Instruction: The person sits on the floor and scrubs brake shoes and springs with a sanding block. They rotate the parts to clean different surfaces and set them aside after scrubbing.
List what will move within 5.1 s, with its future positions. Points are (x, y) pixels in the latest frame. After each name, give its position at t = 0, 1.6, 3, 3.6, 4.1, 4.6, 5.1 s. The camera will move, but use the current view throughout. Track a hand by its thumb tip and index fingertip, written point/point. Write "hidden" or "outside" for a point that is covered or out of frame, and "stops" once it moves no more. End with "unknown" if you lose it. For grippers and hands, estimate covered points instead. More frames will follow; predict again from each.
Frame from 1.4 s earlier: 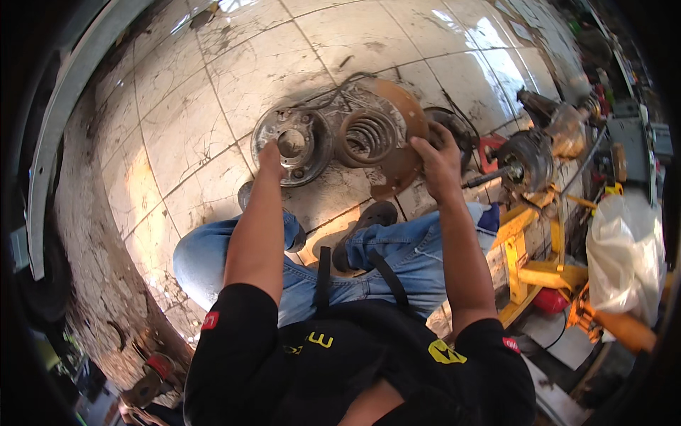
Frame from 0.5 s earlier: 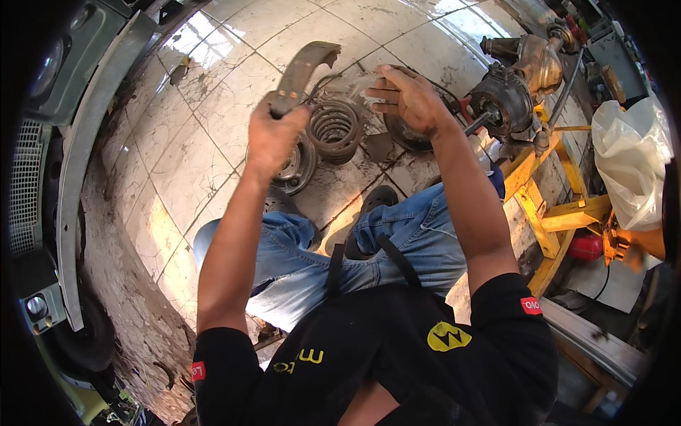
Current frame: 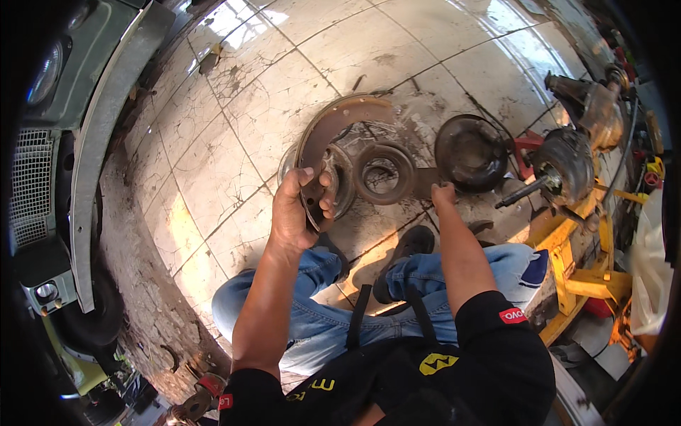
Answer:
curved rusty brake shoe: (323, 128) (309, 131) (354, 142) (355, 149) (355, 152) (364, 145) (387, 168)
brown sandpaper piece: (426, 182) (394, 105) (401, 112) (404, 114) (406, 127) (418, 117) (398, 84)
left hand: (307, 168)/(321, 168) (303, 225)/(306, 211) (323, 207)/(321, 191) (333, 208)/(334, 189) (344, 213)/(342, 189) (350, 211)/(343, 184) (362, 219)/(353, 183)
right hand: (433, 186)/(443, 183) (410, 106)/(411, 92) (424, 89)/(398, 103) (425, 82)/(412, 101) (444, 101)/(417, 110) (445, 94)/(416, 107) (426, 81)/(403, 81)

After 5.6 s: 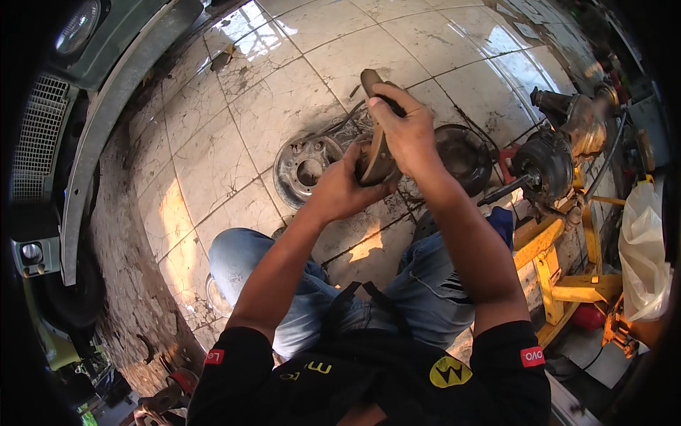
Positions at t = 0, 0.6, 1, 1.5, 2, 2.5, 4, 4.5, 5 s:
curved rusty brake shoe: (379, 152) (331, 139) (317, 146) (336, 150) (339, 159) (330, 147) (337, 145) (327, 153) (338, 154)
brown sandpaper piece: (376, 86) (337, 99) (343, 112) (347, 110) (348, 114) (347, 114) (354, 110) (347, 115) (353, 110)
left hand: (390, 188)/(370, 145) (344, 176)/(335, 149) (320, 182)/(319, 166) (337, 184)/(329, 172) (332, 190)/(326, 173) (337, 177)/(328, 162) (339, 182)/(330, 172) (325, 185)/(320, 178) (336, 185)/(330, 171)
right hand: (370, 99)/(371, 93) (362, 122)/(345, 99) (348, 146)/(328, 119) (351, 141)/(333, 109) (353, 139)/(338, 107) (358, 153)/(330, 122) (367, 145)/(349, 110) (369, 154)/(338, 123) (373, 153)/(343, 120)

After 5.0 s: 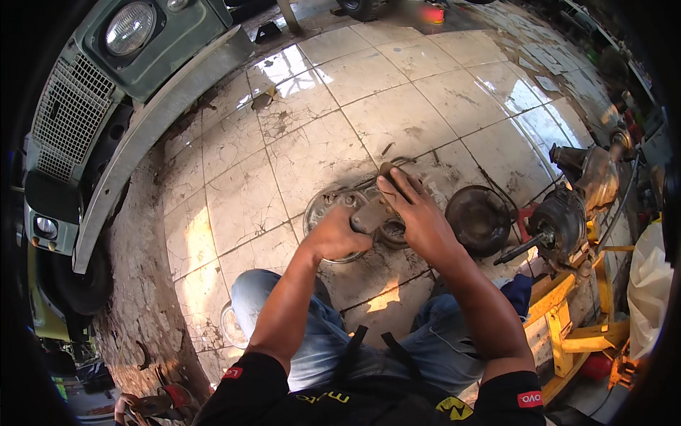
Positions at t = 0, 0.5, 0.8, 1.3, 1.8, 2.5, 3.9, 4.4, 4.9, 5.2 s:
curved rusty brake shoe: (373, 212) (372, 212) (376, 217) (367, 221) (371, 211) (378, 220) (392, 211) (401, 226) (380, 212) (360, 228)
brown sandpaper piece: (390, 174) (388, 175) (404, 174) (383, 184) (430, 154) (406, 168) (412, 187) (413, 197) (440, 183) (428, 188)
left hand: (369, 241)/(364, 227) (368, 244)/(365, 230) (370, 245)/(366, 234) (369, 248)/(365, 231) (372, 242)/(365, 226) (374, 249)/(369, 230) (377, 243)/(373, 206) (387, 253)/(389, 219) (379, 245)/(376, 224) (370, 212)/(368, 205)
right hand: (405, 214)/(381, 182) (402, 210)/(384, 180) (412, 198)/(398, 168) (391, 217)/(378, 187) (439, 195)/(432, 155) (412, 191)/(412, 157) (419, 187)/(404, 185) (435, 178)/(410, 190) (460, 162)/(439, 170) (433, 173)/(428, 170)

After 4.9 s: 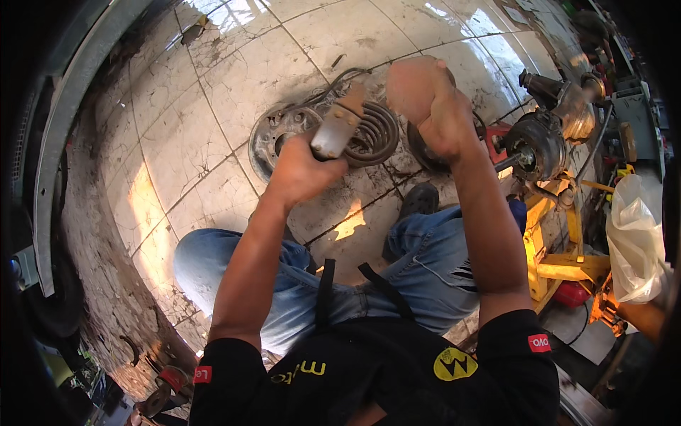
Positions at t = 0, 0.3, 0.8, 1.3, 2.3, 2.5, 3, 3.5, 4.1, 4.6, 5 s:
curved rusty brake shoe: (340, 122) (318, 143) (319, 164) (318, 168) (319, 167) (322, 167) (326, 169) (336, 176) (332, 173) (334, 180) (334, 181)
brown sandpaper piece: (413, 87) (401, 91) (364, 89) (364, 101) (361, 101) (375, 96) (371, 97) (374, 94) (368, 103) (373, 99) (374, 96)
left hand: (343, 163)/(336, 138) (330, 122)/(325, 115) (311, 116)/(332, 123) (310, 119)/(330, 129) (309, 118)/(328, 127) (312, 118)/(331, 128) (323, 123)/(336, 132) (334, 123)/(343, 136) (330, 126)/(340, 137) (332, 131)/(342, 139) (329, 132)/(339, 140)
right hand: (440, 64)/(411, 73) (409, 73)/(399, 72) (373, 117)/(355, 87) (360, 127)/(351, 96) (355, 128)/(349, 96) (357, 123)/(356, 92) (366, 122)/(365, 91) (371, 125)/(369, 85) (369, 129)/(366, 88) (374, 136)/(368, 90) (371, 134)/(371, 90)

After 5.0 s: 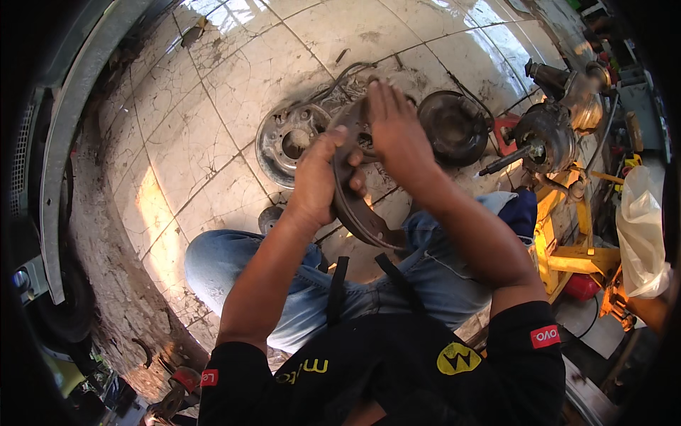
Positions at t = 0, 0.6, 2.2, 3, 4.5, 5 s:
curved rusty brake shoe: (344, 180) (347, 180) (338, 172) (332, 165) (339, 164) (329, 162)
left hand: (337, 130)/(347, 138) (340, 129)/(354, 136) (333, 130)/(348, 135) (328, 129)/(345, 134) (327, 129)/(343, 133) (319, 125)/(339, 129)
right hand: (379, 131)/(377, 86) (383, 122)/(380, 82) (382, 122)/(382, 84) (364, 121)/(364, 86) stops

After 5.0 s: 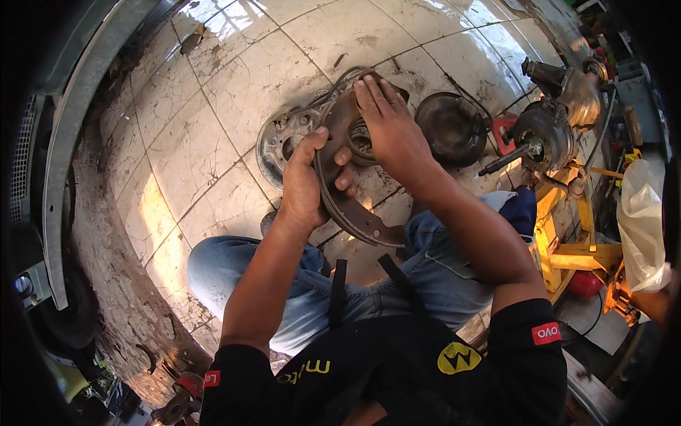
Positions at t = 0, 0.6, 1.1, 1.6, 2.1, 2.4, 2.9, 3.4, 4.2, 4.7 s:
curved rusty brake shoe: (328, 166) (321, 159) (324, 128) (333, 136) (328, 163) (337, 144) (337, 159) (339, 138) (337, 149) (322, 162)
brown sandpaper piece: (372, 86) (387, 107) (392, 93) (398, 94) (370, 99) (383, 125) (374, 102) (385, 130) (382, 126) (361, 106)
left hand: (318, 130)/(338, 133) (305, 128)/(335, 126) (326, 136)/(336, 118) (338, 117)/(346, 110) (334, 135)/(343, 128) (349, 150)/(342, 135) (342, 138)/(346, 131) (354, 149)/(349, 131) (345, 140)/(350, 124) (329, 143)/(337, 124)
right hand: (364, 128)/(357, 92) (396, 110)/(375, 79) (410, 97)/(376, 62) (400, 87)/(383, 78) (393, 117)/(374, 91) (391, 122)/(376, 112) (393, 119)/(379, 97) (392, 118)/(381, 112) (391, 116)/(380, 112) (388, 124)/(372, 109)

